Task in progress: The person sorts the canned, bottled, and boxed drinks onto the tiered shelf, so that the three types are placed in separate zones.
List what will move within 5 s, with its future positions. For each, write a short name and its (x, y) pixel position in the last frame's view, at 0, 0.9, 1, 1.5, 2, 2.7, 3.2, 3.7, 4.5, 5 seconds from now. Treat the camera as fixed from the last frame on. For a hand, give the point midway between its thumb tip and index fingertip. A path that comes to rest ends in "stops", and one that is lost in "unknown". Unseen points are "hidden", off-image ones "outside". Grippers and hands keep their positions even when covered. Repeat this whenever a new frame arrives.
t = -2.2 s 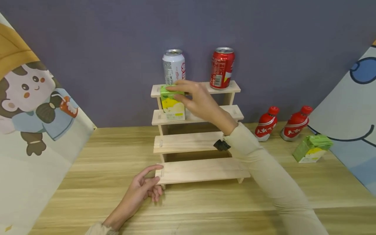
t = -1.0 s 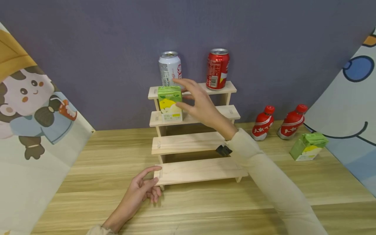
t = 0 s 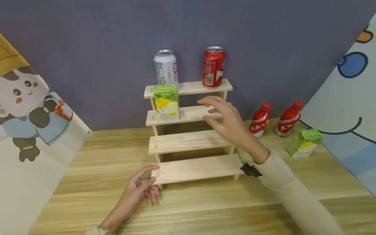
right hand: (202, 109) (230, 124) (232, 126) (251, 128) (271, 124) (291, 126) (302, 133) (309, 138) (307, 134) (304, 135)

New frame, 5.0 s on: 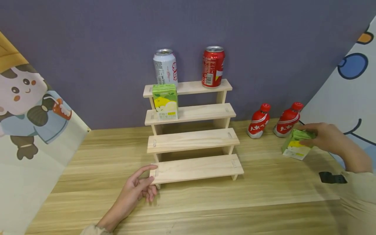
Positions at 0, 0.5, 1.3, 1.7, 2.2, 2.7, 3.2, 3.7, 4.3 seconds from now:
green and yellow juice box: (299, 144) (295, 142) (278, 130) (271, 125) (259, 120) (253, 114) (243, 107) (225, 100) (213, 98)
right hand: (303, 136) (299, 135) (286, 127) (280, 123) (271, 119) (265, 111) (251, 101) (229, 93) (214, 90)

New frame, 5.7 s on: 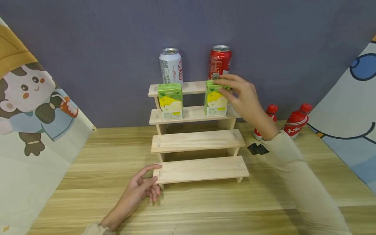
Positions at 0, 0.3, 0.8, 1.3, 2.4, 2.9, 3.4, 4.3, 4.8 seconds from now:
right hand: (219, 86) (221, 86) (234, 93) (244, 107) (271, 110) (272, 112) (271, 115) stops

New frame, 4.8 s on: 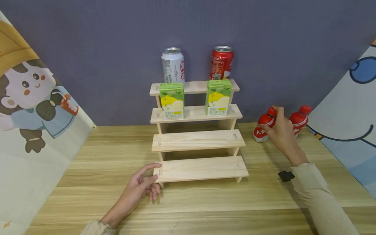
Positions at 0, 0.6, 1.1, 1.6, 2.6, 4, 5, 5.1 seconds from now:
small red bottle with red cap: (264, 125) (264, 121) (262, 118) (262, 116) (240, 118) (182, 124) (177, 125) (177, 125)
right hand: (270, 116) (268, 112) (266, 110) (265, 108) (240, 111) (178, 115) (173, 116) (173, 116)

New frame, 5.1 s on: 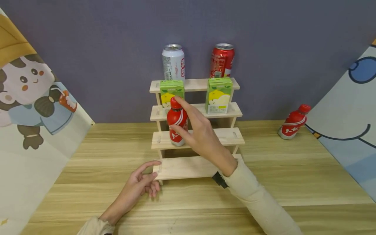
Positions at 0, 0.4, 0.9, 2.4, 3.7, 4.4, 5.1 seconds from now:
right hand: (174, 113) (174, 113) (179, 113) (229, 118) (281, 100) (304, 100) (306, 110)

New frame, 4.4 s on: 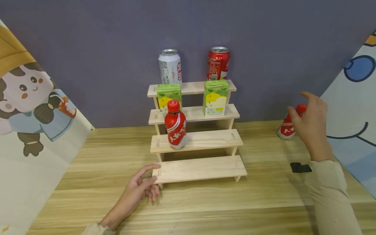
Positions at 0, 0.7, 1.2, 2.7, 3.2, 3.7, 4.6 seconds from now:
small red bottle with red cap: (292, 121) (292, 121) (291, 121) (280, 122) (274, 117) (268, 114) (253, 117)
right hand: (301, 100) (303, 109) (301, 111) (288, 111) (281, 107) (274, 103) (259, 108)

